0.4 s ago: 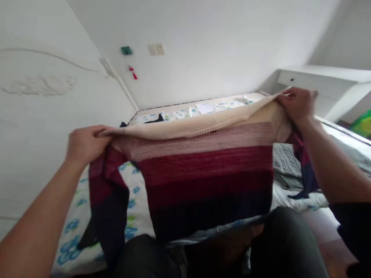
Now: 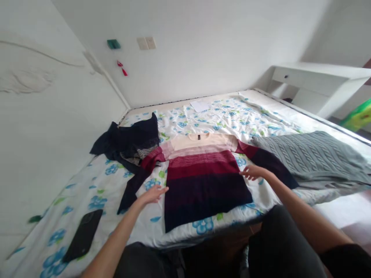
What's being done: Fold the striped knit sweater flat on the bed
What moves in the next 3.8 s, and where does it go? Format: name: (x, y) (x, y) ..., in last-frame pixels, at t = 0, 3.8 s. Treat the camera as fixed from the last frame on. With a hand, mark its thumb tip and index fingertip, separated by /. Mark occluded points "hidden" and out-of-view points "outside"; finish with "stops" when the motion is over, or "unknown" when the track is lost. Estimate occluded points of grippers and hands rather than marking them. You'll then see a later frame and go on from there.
striped knit sweater: (204, 172) (209, 189)
right hand: (236, 171)/(243, 170) (261, 205)/(261, 199)

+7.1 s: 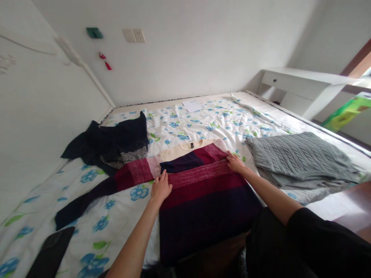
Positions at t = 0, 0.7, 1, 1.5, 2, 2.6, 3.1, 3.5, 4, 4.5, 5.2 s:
left hand: (169, 184)/(167, 172) (168, 188)/(169, 180) unknown
right hand: (230, 164)/(224, 160) (233, 160)/(231, 163) (234, 156)/(234, 162) (233, 157)/(235, 157) (227, 160)/(223, 153) (220, 159)/(223, 152) (194, 163)/(194, 155) (224, 147)/(227, 143) (227, 143)/(228, 144) (226, 157)/(231, 158) (233, 158)/(233, 153)

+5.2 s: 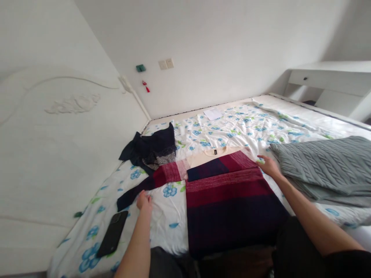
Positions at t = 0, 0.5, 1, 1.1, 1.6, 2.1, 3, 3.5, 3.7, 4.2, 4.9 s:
left hand: (148, 186)/(150, 184) (137, 162)/(132, 156) (188, 181)/(191, 174) (186, 186)/(189, 178) (192, 184)/(191, 176) (194, 181)/(192, 175) (192, 182)/(193, 177) (190, 186)/(192, 182) (189, 181)/(192, 179) (188, 183)/(190, 180) (188, 184)/(191, 180)
right hand: (257, 162)/(256, 158) (244, 169)/(241, 166) (242, 170)/(243, 168) (240, 167)/(241, 164) (236, 151)/(237, 150) (258, 159)/(258, 158) (252, 161)/(252, 156) (254, 161)/(252, 156) (252, 161)/(249, 156) (254, 160)/(251, 154) (257, 160)/(254, 156)

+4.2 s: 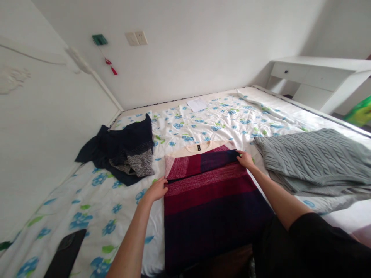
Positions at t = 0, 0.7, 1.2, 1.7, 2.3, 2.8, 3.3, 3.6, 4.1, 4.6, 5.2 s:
left hand: (165, 188)/(168, 184) (166, 189)/(169, 183) (167, 184)/(169, 187) (182, 164)/(178, 158) (182, 166)/(173, 159) (182, 166)/(174, 159) (181, 166)/(174, 159) (182, 166)/(173, 160) (182, 166)/(174, 159) (180, 164)/(171, 160) (177, 158)/(172, 152)
right hand: (237, 157)/(235, 151) (240, 156)/(238, 152) (224, 159)/(223, 152) (224, 161)/(224, 153) (179, 189)/(177, 187) (161, 213)/(161, 211) (154, 229)/(154, 224) (149, 248)/(149, 240) (145, 255)/(145, 251) (220, 155)/(221, 148) (223, 153)/(225, 146)

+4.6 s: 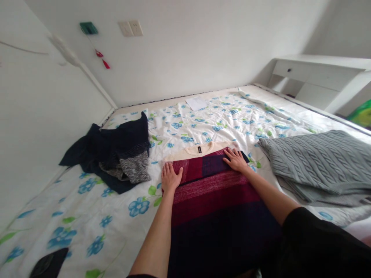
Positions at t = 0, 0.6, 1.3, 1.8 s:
left hand: (180, 167)/(169, 163) (177, 161)/(171, 155) (176, 161)/(168, 155) (172, 172)/(167, 164)
right hand: (224, 158)/(225, 150) (226, 155)/(228, 147) (220, 149)/(221, 143) (232, 153)/(236, 145)

